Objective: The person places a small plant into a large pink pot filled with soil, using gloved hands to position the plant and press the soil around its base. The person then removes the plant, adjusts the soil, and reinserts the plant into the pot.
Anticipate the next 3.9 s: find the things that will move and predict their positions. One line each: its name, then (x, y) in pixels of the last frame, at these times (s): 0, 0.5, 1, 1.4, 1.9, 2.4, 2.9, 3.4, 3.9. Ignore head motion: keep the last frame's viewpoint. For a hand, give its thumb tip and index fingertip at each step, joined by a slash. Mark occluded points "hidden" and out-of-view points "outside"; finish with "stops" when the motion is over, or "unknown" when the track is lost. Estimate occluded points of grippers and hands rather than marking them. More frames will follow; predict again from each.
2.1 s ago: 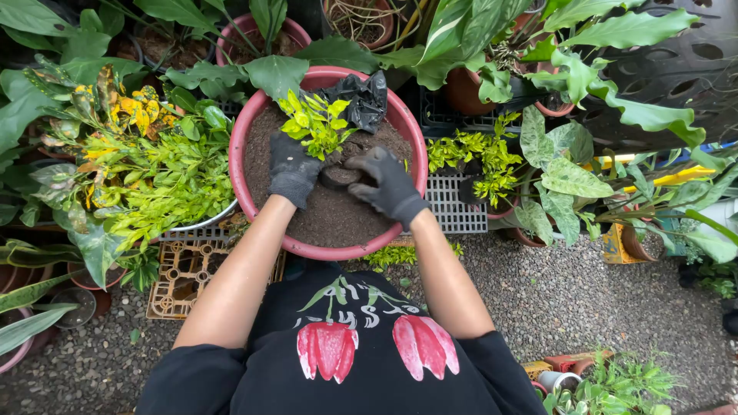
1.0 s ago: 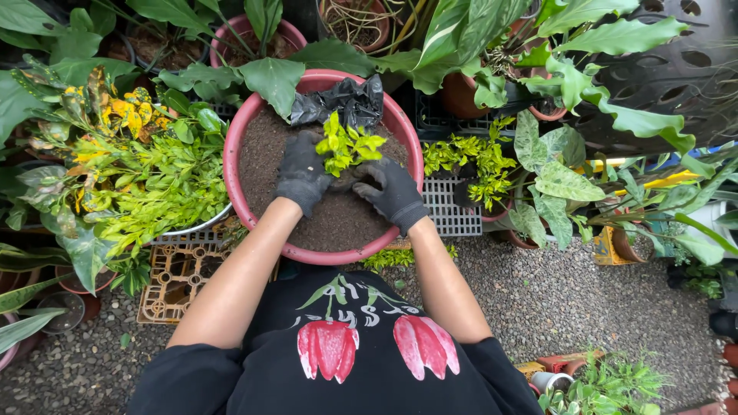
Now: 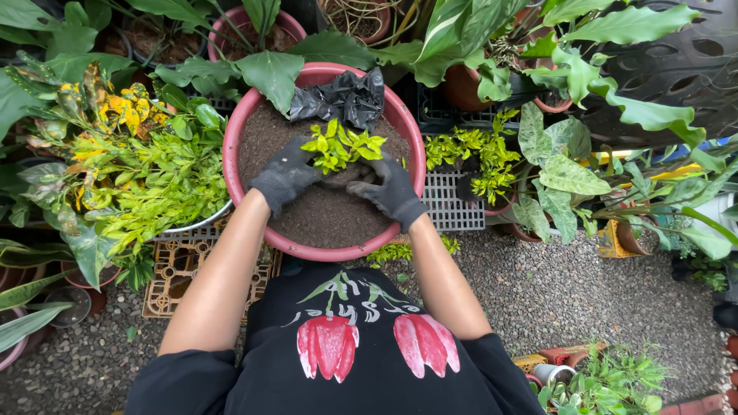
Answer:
small yellow-green leafy plant: (341, 146) (344, 138) (346, 134) (345, 140) (350, 174) (346, 193) (343, 164) (343, 164) (352, 156)
small black plastic nursery bag: (341, 176) (340, 173) (340, 174) (342, 175) (342, 174) (336, 161) (338, 167) (337, 177) (340, 174)
left hand: (328, 172)/(328, 147) (337, 164)/(332, 142) (343, 160)/(335, 142) (343, 169)/(326, 129) (347, 176)/(334, 133) (351, 177)/(320, 121) (340, 179)/(334, 141) (321, 171)/(324, 153) (322, 142)/(317, 126)
right hand: (350, 193)/(355, 162) (348, 202)/(359, 176) (343, 187)/(355, 149) (344, 229)/(360, 177) (363, 190)/(363, 173) (346, 160)/(323, 139) (363, 168)/(360, 155) (345, 180)/(349, 153) (344, 174)/(352, 150)

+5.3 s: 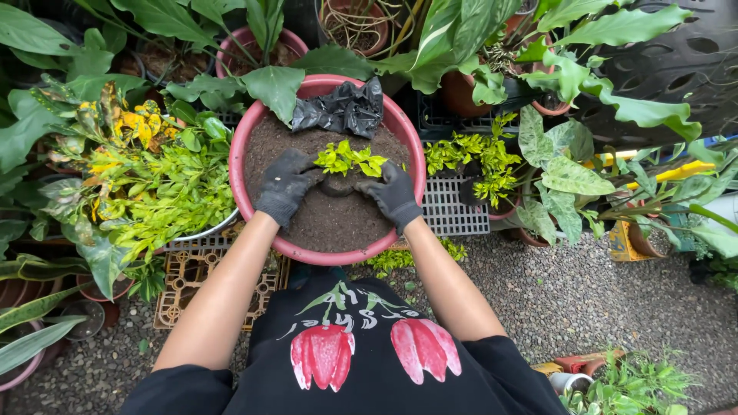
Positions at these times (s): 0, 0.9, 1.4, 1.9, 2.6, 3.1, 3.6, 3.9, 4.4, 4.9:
left hand: (321, 176)/(321, 160) (328, 201)/(326, 147) (339, 171)/(332, 161) (341, 174)/(342, 166) (318, 176)/(318, 153) (324, 169)/(322, 156) (331, 148)/(328, 129) (324, 165)/(335, 153) (334, 174)/(316, 151) (324, 154)/(325, 152)
right hand: (369, 181)/(376, 175) (345, 210)/(357, 145) (346, 191)/(345, 171) (352, 184)/(349, 160) (345, 173)/(351, 154) (349, 177)/(354, 159) (349, 174)/(357, 158) (354, 177)/(360, 157) (340, 175)/(339, 162) (358, 160)/(355, 154)

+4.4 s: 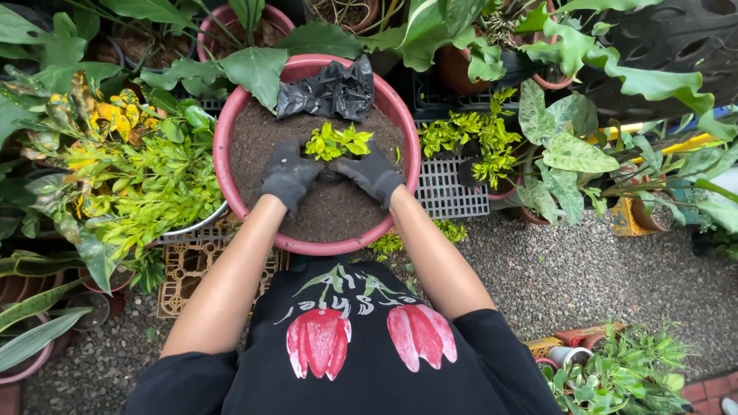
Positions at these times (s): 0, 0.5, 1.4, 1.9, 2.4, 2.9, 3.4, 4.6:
small yellow-green leafy plant: (337, 143) (339, 142) (346, 143) (342, 150) (352, 145) (343, 146) stops
left hand: (326, 163)/(308, 139) (315, 143)/(317, 140) (329, 132)/(331, 124) (325, 165)/(320, 145) (322, 154)/(331, 147) (331, 168)/(301, 148) (341, 165)/(324, 127) (337, 167)/(313, 129)
right hand: (333, 165)/(332, 151) (351, 148)/(348, 141) (343, 130)/(343, 137) (345, 167)/(350, 146) (348, 167)/(353, 148) (344, 173)/(354, 147) (341, 207)/(363, 163) (376, 175)/(377, 154)

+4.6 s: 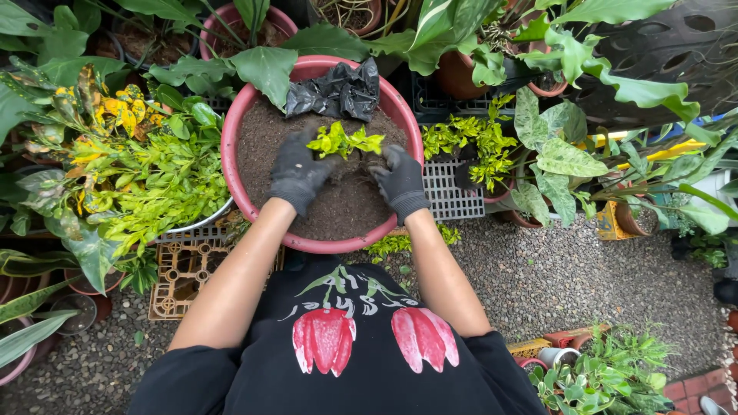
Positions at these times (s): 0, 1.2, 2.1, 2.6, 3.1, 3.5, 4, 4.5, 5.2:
small yellow-green leafy plant: (344, 141) (344, 144) (334, 153) (342, 144) (340, 143) (343, 144) (356, 91) (348, 99) (379, 104)
small black plastic nursery bag: (339, 167) (335, 167) (332, 166) (336, 164) (335, 165) (336, 166) (344, 135) (344, 145) (348, 136)
left hand: (338, 162)/(315, 124) (323, 141)/(319, 134) (320, 148)/(317, 138) (316, 163)/(318, 143) (316, 148)/(314, 130) (317, 147)/(307, 148) (281, 122)/(341, 111) (306, 117)/(336, 105) (281, 121)/(339, 110)
right hand: (376, 171)/(377, 150) (356, 153)/(354, 149) (332, 140)/(331, 134) (354, 158)/(349, 131) (350, 159)/(356, 135) (318, 188)/(351, 123) (331, 165)/(375, 97) (321, 180)/(396, 100) (329, 173)/(383, 103)

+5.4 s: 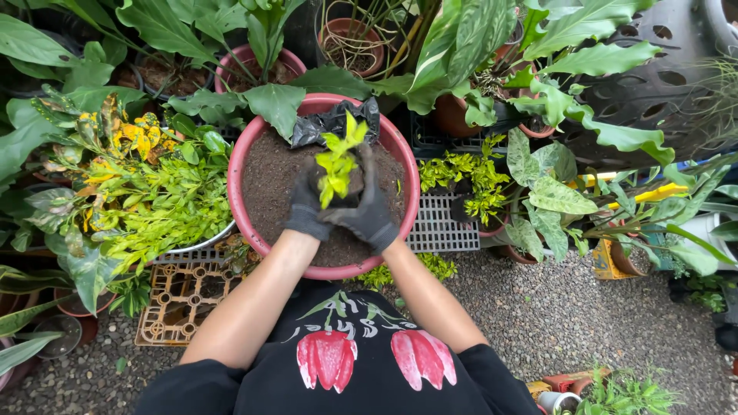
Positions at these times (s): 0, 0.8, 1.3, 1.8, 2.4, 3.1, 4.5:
small yellow-green leafy plant: (339, 159) (359, 140) (352, 144) (338, 152) (330, 141) (361, 126) (504, 153)
small black plastic nursery bag: (341, 184) (350, 170) (337, 169) (329, 175) (337, 171) (338, 161) (479, 173)
left hand: (306, 157)/(342, 151) (298, 159)/(344, 151) (290, 155)/(333, 146) (306, 153)/(339, 144) (301, 155)/(329, 141) (297, 151)/(326, 128) (454, 206)/(434, 172)
right hand: (320, 222)/(366, 146) (327, 198)/(374, 133) (324, 201)/(361, 138) (316, 200)/(357, 143) (322, 203)/(374, 137) (312, 203)/(363, 141) (438, 203)/(456, 179)

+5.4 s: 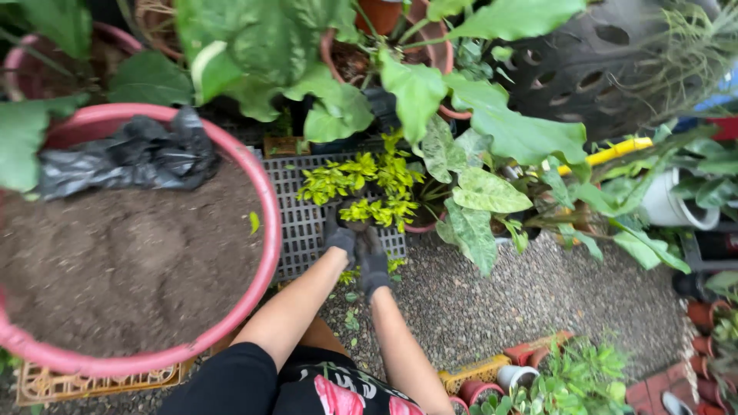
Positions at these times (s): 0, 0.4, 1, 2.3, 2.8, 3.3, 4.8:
small yellow-green leafy plant: (371, 211) outside stops
small black plastic nursery bag: (355, 219) (341, 251) (298, 351) stops
small black plastic nursery bag: hidden hidden (190, 252) (50, 364) (66, 357) (96, 339) (88, 339)
left hand: (333, 208)/(350, 203) (345, 279)/(349, 259) (131, 354)/(134, 322) (53, 356)/(38, 349) (60, 391)/outside (59, 369)/(75, 344) (61, 353)/(78, 323)
right hand: (358, 243)/(370, 223) (362, 252)/(358, 240) (200, 264)/(209, 252) (26, 413)/(40, 368) (97, 347)/(112, 324) (128, 331)/(144, 299) (170, 373)/(158, 316)

